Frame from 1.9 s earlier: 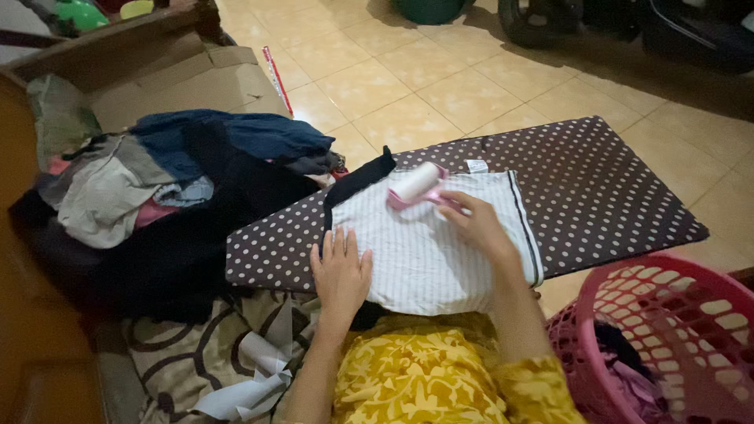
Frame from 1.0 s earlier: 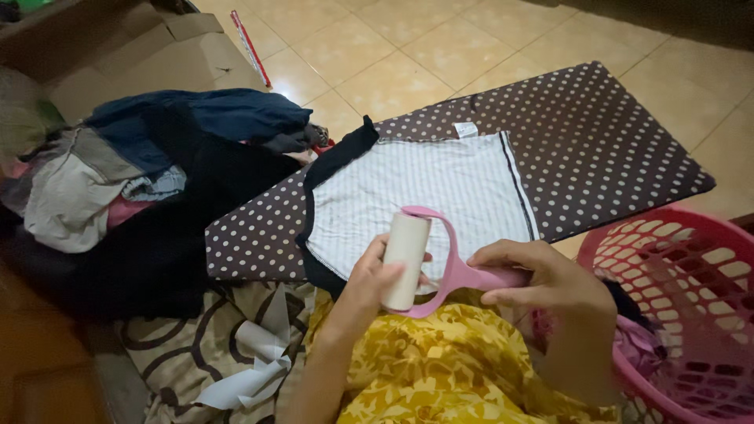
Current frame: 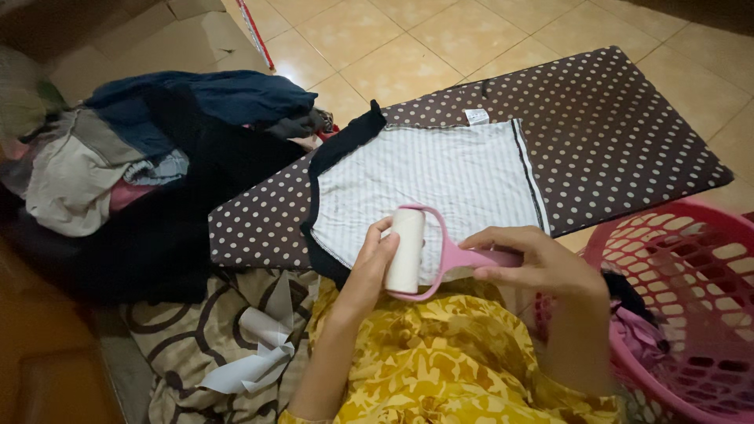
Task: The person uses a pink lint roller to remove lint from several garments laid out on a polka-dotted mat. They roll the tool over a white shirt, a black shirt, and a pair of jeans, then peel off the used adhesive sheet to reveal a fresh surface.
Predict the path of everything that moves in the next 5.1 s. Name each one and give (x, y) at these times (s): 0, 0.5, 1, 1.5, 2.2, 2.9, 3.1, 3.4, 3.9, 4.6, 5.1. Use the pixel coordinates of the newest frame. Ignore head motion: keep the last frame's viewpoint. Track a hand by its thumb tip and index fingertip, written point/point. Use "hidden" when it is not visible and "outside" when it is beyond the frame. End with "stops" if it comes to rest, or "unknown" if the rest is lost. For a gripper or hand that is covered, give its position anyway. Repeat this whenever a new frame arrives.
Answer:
pink lint roller: (413, 252) (397, 223) (446, 235) (328, 206) (492, 230) (514, 228) (520, 205) (471, 187) (688, 156) (499, 213) (324, 206)
white striped shirt with black sleeves: (424, 191) (424, 191) (424, 191) (424, 191) (424, 191) (424, 191) (424, 191) (420, 208) (436, 285) (383, 206) (383, 206)
left hand: (395, 236)/(399, 220) (309, 238)/(302, 222) (304, 247)/(300, 232) (307, 248)/(287, 229) (307, 255)/(302, 277) (334, 259)/(327, 269) (340, 263)/(326, 281) (341, 259)/(328, 277) (239, 256)/(247, 234) (324, 243)/(296, 216) (305, 249)/(278, 227)
right hand: (480, 277)/(467, 251) (434, 234)/(431, 220) (479, 242)/(478, 229) (359, 212)/(353, 197) (530, 238)/(530, 228) (554, 247)/(554, 230) (559, 242)/(566, 233) (502, 236)/(497, 214) (590, 207)/(590, 183) (548, 231)/(540, 211) (358, 205)/(355, 195)

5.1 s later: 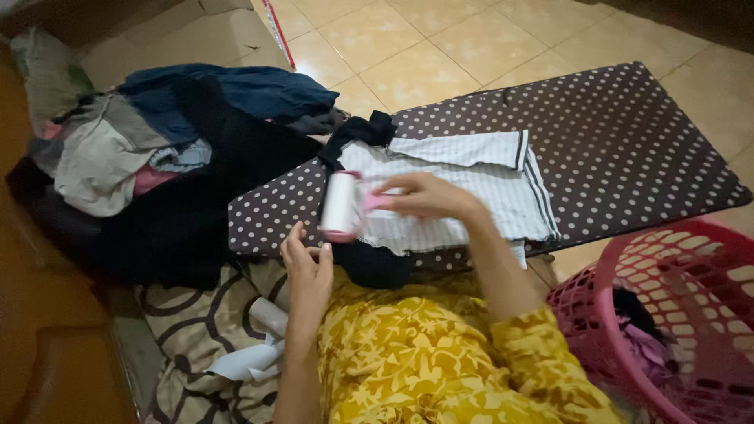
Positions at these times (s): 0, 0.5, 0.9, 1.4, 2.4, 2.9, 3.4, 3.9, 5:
pink lint roller: (346, 205) (454, 217) (370, 203) (436, 254) (354, 230) (494, 231) (333, 174) (505, 227) (420, 171)
left hand: (325, 245)/(301, 222) (322, 245)/(309, 225) (323, 255)/(327, 262) (357, 285)/(343, 297) (319, 255)/(322, 251) (343, 251)/(328, 232) (343, 256)/(346, 251) (316, 258)/(322, 257) (321, 256)/(322, 251)
right hand: (380, 206)/(377, 196) (488, 218)/(491, 210) (399, 204)/(400, 196) (477, 255)/(466, 244) (386, 226)/(381, 215) (528, 227)/(520, 217) (363, 180)/(358, 168) (542, 230)/(541, 218) (445, 181)/(442, 170)

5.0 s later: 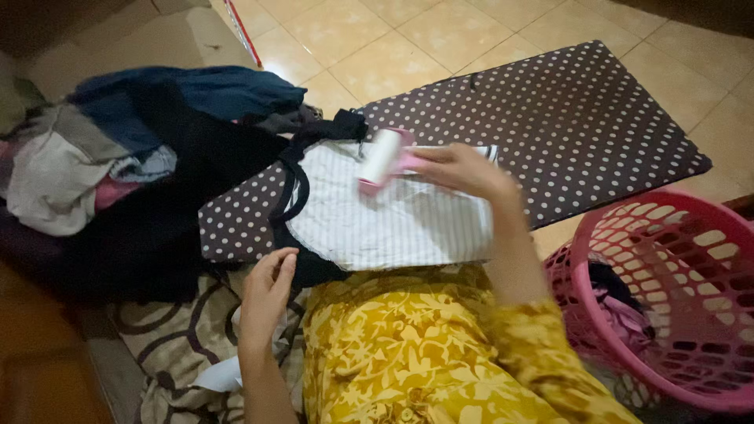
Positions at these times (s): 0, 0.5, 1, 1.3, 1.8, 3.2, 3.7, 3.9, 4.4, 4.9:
pink lint roller: (386, 159) (511, 207) (330, 149) (424, 184) (374, 174) (387, 233) (395, 246) (435, 253) (280, 255) (426, 231)
left hand: (292, 256)/(294, 251) (288, 255)/(292, 251) (292, 256)/(292, 249) (287, 255)/(289, 251) (291, 256)/(292, 250) (366, 214)/(393, 206) (358, 231)/(357, 216) (305, 232)/(305, 219) (249, 251)/(250, 241) (252, 255)/(254, 244)
right hand: (412, 167)/(409, 157) (544, 211)/(539, 200) (354, 156)/(351, 141) (459, 189)/(458, 182) (407, 178)/(402, 166) (448, 259)/(435, 228) (466, 273)/(450, 241) (485, 263)/(473, 240) (317, 245)/(309, 235) (464, 225)/(470, 223)

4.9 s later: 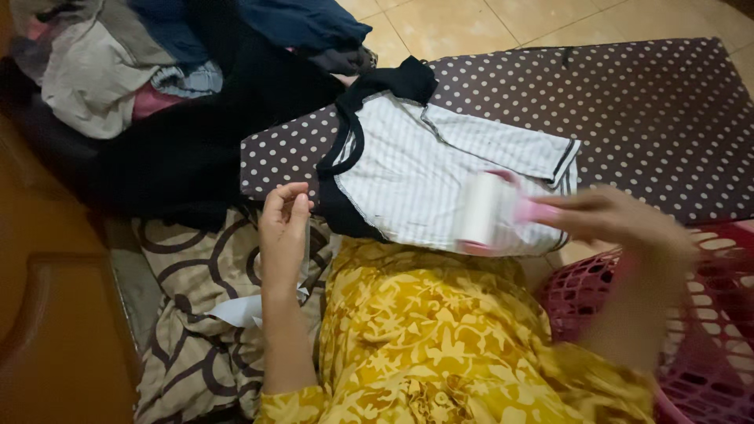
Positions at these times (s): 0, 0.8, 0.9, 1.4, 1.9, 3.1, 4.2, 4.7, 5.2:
pink lint roller: (487, 211) (530, 216) (483, 198) (424, 180) (440, 167) (452, 126) outside (691, 136) (472, 104)
white striped shirt with black sleeves: (445, 174) (445, 174) (445, 174) (445, 174) (445, 174) (453, 176) (742, 342) hidden hidden
left hand: (303, 197)/(306, 186) (302, 194)/(307, 187) (307, 194)/(311, 187) (313, 197)/(317, 189) (323, 197)/(321, 185) (381, 185)/(341, 143) outside (493, 163)/(499, 145) (230, 140)/(200, 117)
right hand: (536, 214)/(536, 212) (581, 221)/(573, 215) (532, 204)/(529, 201) (466, 185)/(459, 178) (486, 177)/(484, 171) (495, 172)/(488, 155) outside (708, 211)/(701, 195) (520, 147)/(507, 142)

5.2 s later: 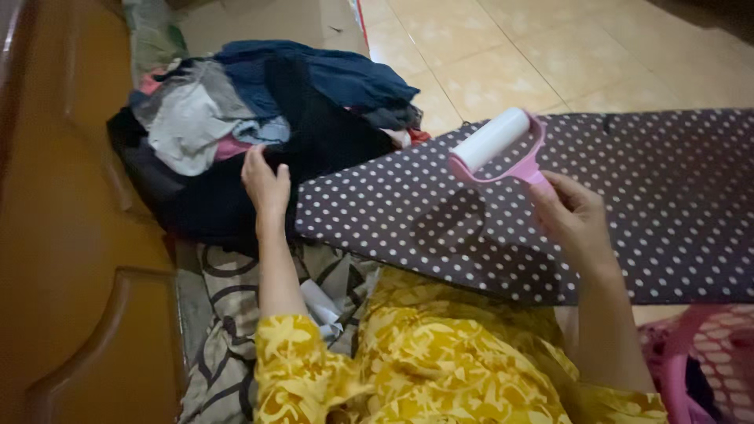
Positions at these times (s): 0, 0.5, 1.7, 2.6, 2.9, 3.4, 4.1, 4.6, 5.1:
pink lint roller: (496, 145) (485, 150) (609, 129) (565, 164) (649, 85) (660, 153) (630, 185) (609, 214) (612, 176)
black shirt: (283, 165) (309, 125) (511, 185) (498, 209) (517, 136) (523, 203) (538, 225) (538, 225) (530, 242)
left hand: (284, 163)/(262, 143) (297, 68)/(286, 63) (458, 183)/(472, 144) (420, 223)/(434, 192) (410, 136)/(415, 107) (432, 211)/(423, 184) (404, 209)/(405, 198) (398, 220)/(400, 212) (470, 260)/(479, 228)
right hand: (538, 185)/(528, 180) (526, 185)/(517, 181) (579, 196)/(585, 176) (558, 225)/(568, 200) (587, 157)/(607, 132) (633, 219)/(640, 191) (631, 268)/(628, 238) (635, 298)/(626, 255) (588, 233)/(609, 222)

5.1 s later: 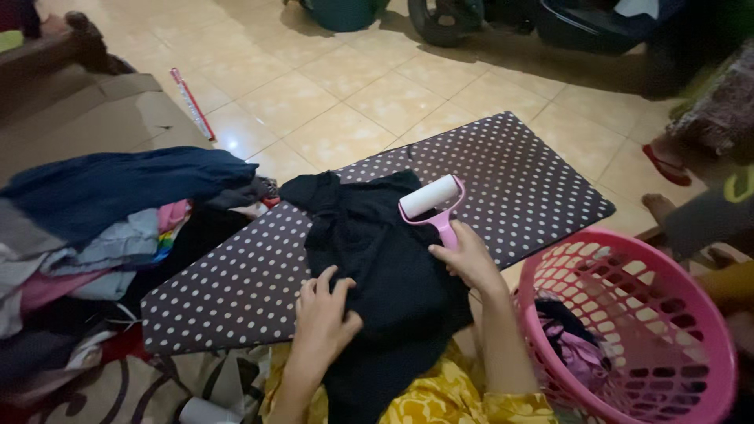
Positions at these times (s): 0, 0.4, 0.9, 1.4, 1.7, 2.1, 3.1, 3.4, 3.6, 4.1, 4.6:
pink lint roller: (431, 199) (442, 199) (354, 281) (380, 280) (374, 268) (313, 252) (428, 261) (372, 230) (303, 196) (441, 272) (330, 216)
black shirt: (383, 277) (353, 287) (348, 294) (355, 285) (358, 289) (341, 286) (351, 299) stops
left hand: (351, 310)/(347, 278) (246, 300)/(235, 283) (226, 307)/(223, 302) (262, 253)/(255, 238) (277, 226)/(264, 215) (226, 246)/(218, 241) (310, 251)/(284, 231) (345, 280)/(311, 258) (358, 305)/(328, 277) (314, 235)/(286, 216) (309, 294)/(276, 270)
right hand: (433, 248)/(445, 234) (446, 247)/(457, 222) (393, 295)/(373, 277) (417, 285)/(401, 272) (407, 277)/(395, 262) (347, 266)/(329, 249) (457, 275)/(449, 261) (396, 243)/(387, 229) (322, 215)/(318, 194) (470, 289)/(466, 272) (350, 235)/(345, 217)

